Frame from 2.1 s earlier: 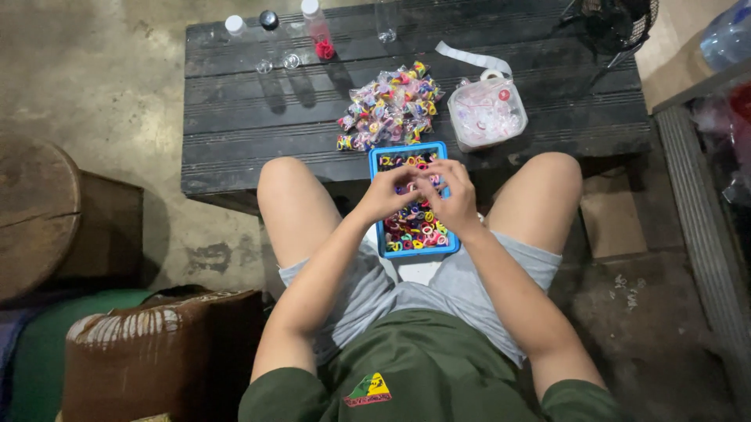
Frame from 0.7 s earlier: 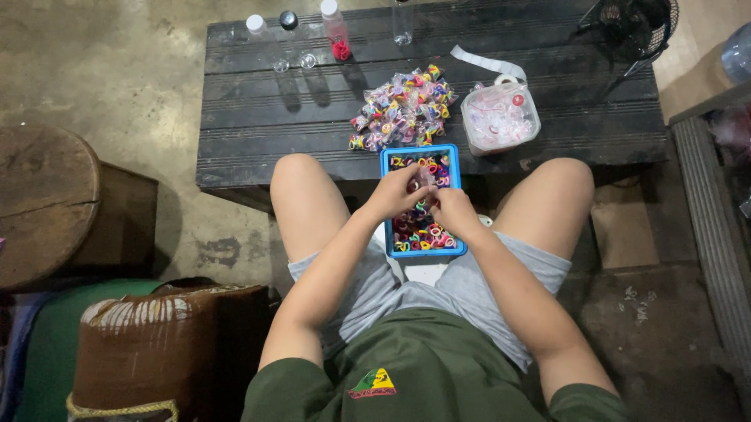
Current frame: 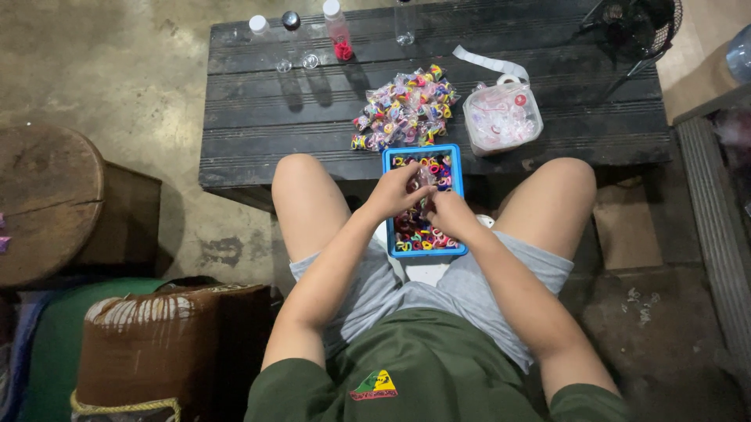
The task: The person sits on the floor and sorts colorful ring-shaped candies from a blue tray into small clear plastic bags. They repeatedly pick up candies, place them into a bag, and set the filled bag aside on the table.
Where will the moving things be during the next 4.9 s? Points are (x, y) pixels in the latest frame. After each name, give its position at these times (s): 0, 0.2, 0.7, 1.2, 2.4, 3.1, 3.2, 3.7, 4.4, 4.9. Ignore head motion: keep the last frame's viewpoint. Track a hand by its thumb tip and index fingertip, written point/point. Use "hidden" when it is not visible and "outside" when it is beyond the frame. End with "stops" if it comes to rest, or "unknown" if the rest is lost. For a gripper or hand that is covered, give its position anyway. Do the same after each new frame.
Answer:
right hand: (428, 214)/(431, 210) (433, 208)/(431, 199) (430, 209)/(429, 200) (430, 208)/(427, 198) (436, 175)/(442, 169) (421, 184)/(426, 179) (424, 182)/(429, 180) (419, 188)/(421, 185) (444, 170)/(448, 167) (425, 220)/(432, 214)

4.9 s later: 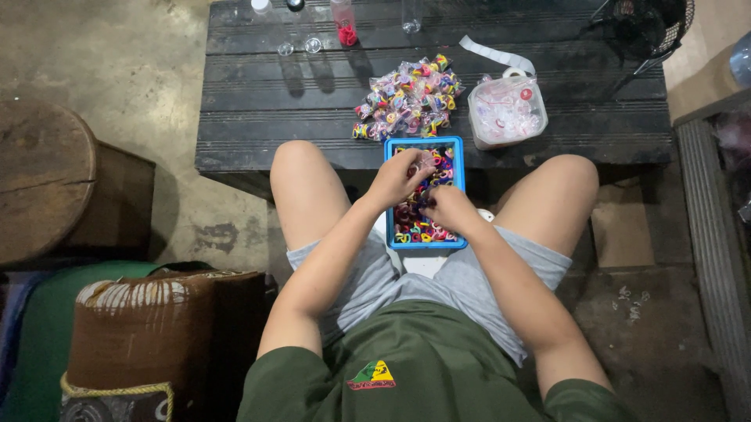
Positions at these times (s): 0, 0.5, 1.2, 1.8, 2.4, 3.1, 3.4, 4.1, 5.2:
left hand: (432, 168)/(424, 161) (434, 169)/(426, 161) (433, 171)/(425, 161) (433, 171)/(423, 161) (436, 170)/(427, 163) (437, 174)/(430, 165) (437, 177)/(438, 153) (433, 165)/(434, 158) (434, 159)/(438, 149)
right hand: (426, 212)/(433, 206) (422, 204)/(427, 200) (423, 205)/(430, 201) (428, 201)/(430, 195) (449, 155)/(460, 154) (440, 163)/(430, 164) (434, 163)/(433, 166) (445, 154)/(444, 160) (446, 154)/(445, 159)

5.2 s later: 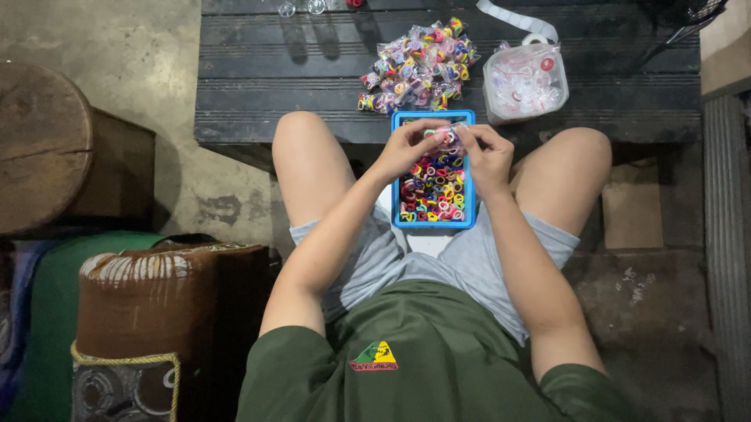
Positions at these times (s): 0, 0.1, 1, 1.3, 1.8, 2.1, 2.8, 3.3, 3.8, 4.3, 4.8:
small clear plastic bag: (447, 136) (447, 137) (448, 135) (447, 134) (448, 135) (447, 135) (453, 141) (455, 144) (455, 147) (486, 131) (469, 137)
left hand: (446, 135)/(450, 123) (447, 134)/(452, 122) (441, 133)/(445, 117) (443, 133)/(446, 120) (443, 135)/(445, 120) (444, 139)/(450, 123) (447, 138)/(445, 132) (447, 145)/(442, 147) (448, 149)/(439, 151) (440, 173)/(442, 165) (436, 183)/(437, 176)
right hand: (459, 129)/(458, 134) (459, 128)/(459, 133) (457, 129)/(458, 129) (454, 132)/(451, 131) (457, 136)/(464, 122) (457, 140)/(466, 114) (440, 149)/(445, 129) (441, 151)/(442, 135) (443, 158)/(445, 141) (475, 129)/(485, 123) (459, 138)/(470, 130)

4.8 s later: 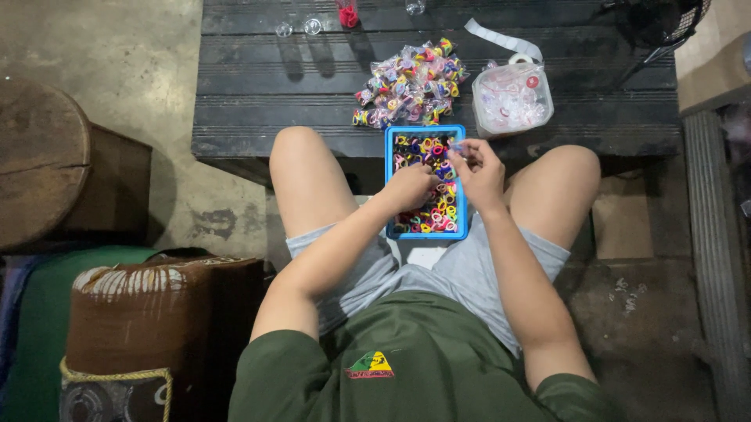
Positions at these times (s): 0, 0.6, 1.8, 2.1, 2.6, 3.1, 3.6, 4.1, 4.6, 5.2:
small clear plastic bag: (460, 152) (452, 162) (445, 166) (450, 162) (448, 161) (447, 165) (448, 162) (464, 149) (459, 152) (447, 157)
left hand: (430, 197)/(430, 190) (437, 179)/(435, 173) (438, 154)/(437, 152) (449, 164)/(439, 165) (446, 163)/(443, 161) (450, 174)/(442, 168) (448, 165)/(446, 159) (427, 192)/(423, 182) (434, 182)/(433, 174) (436, 144)/(438, 142)
right hand: (451, 154)/(460, 145) (443, 165)/(449, 157) (438, 176)/(441, 158) (441, 173)/(440, 157) (439, 171)/(440, 155) (445, 174)/(438, 158) (443, 168)/(443, 155) (453, 153)/(463, 148) (448, 154)/(459, 148) (438, 164)/(448, 156)

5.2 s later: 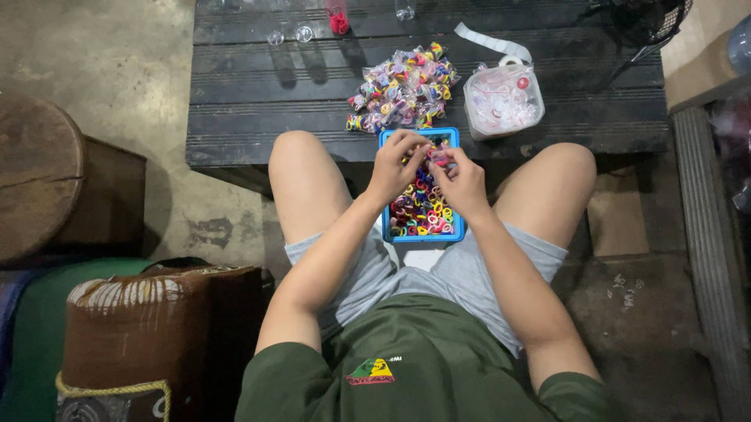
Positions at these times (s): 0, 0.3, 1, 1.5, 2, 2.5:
left hand: (428, 145)/(430, 143) (434, 153)/(431, 151) (438, 159)/(435, 156) (435, 159)/(433, 155) (437, 163)/(432, 163) (436, 162)/(431, 165)

